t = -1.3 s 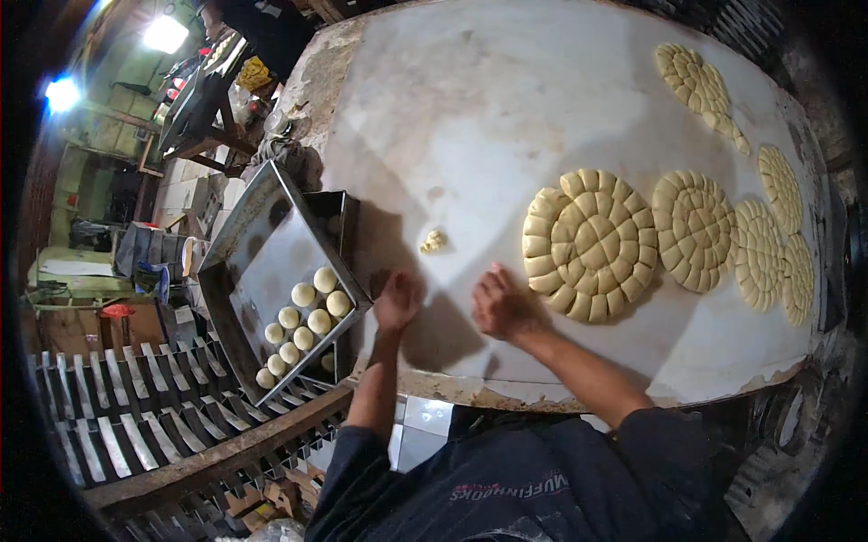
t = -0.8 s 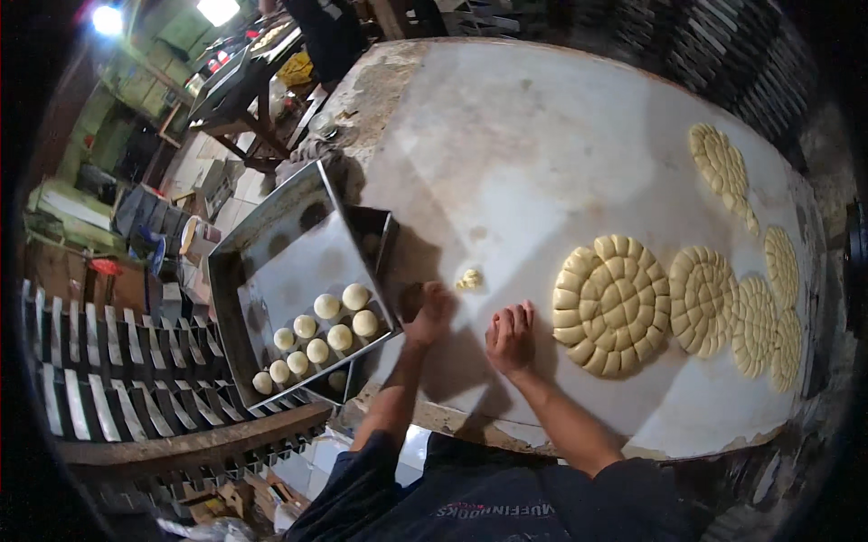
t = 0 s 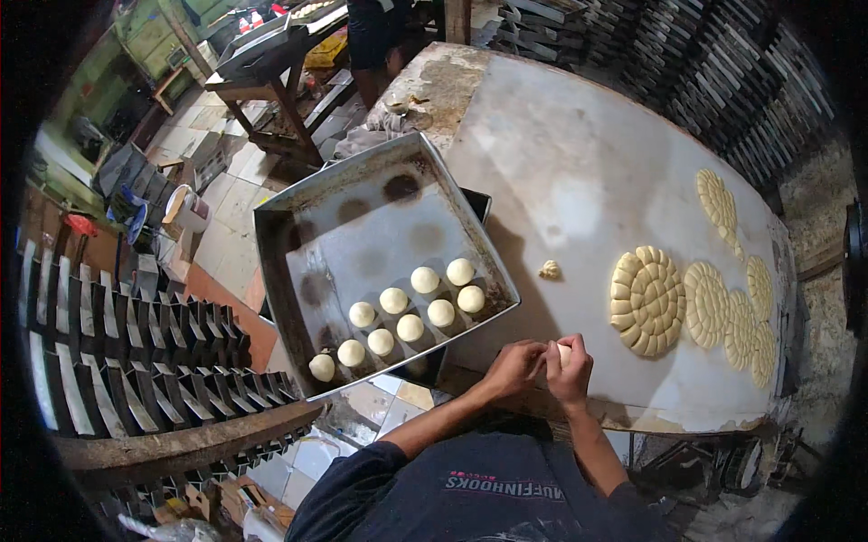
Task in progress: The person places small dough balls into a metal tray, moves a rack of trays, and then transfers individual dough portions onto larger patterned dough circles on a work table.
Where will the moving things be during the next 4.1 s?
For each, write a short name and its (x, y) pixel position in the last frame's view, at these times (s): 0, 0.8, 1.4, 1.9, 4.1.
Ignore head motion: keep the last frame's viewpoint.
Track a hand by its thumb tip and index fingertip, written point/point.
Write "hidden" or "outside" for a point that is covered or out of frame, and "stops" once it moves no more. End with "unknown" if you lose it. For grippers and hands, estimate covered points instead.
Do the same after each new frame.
small dough ball: hidden hidden hidden (429, 359) (475, 350)
small dough ball: (563, 354) (595, 368) (595, 349) (594, 333) (482, 331)
left hand: (542, 360)/(547, 343) (497, 353)/(499, 335) (505, 318)/(500, 308) (445, 368)/(452, 338) (629, 357)/(616, 341)
right hand: (554, 342)/(561, 346) (573, 367)/(577, 360) (566, 315)/(568, 312) (588, 326)/(582, 331) (682, 328)/(677, 318)

